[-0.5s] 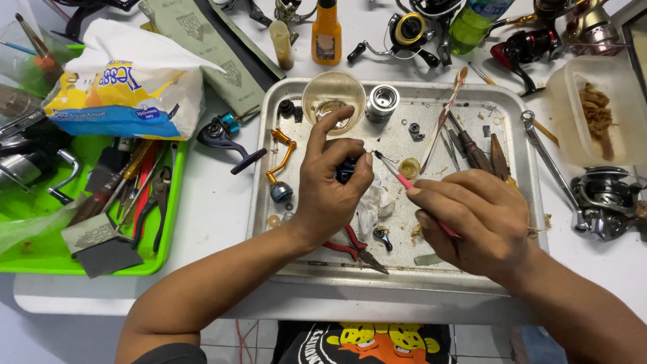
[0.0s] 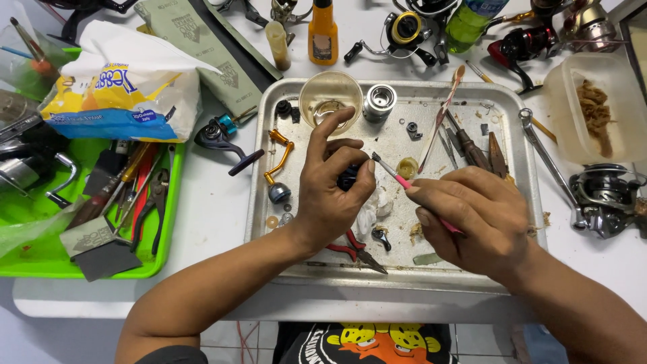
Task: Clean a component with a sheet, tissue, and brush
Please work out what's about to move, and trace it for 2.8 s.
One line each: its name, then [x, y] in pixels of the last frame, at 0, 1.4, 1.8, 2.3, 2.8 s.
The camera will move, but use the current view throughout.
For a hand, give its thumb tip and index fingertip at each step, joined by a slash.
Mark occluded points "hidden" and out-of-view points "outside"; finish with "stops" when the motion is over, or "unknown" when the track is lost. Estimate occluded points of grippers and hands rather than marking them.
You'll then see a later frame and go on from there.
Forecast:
pink-handled small brush: [412, 190] [417, 205] [423, 209] [404, 200] [432, 177]
right hand: [421, 212]/[413, 191] [418, 226]/[417, 208] [429, 232]/[423, 209] [409, 226]/[403, 204] [437, 206]/[433, 186]

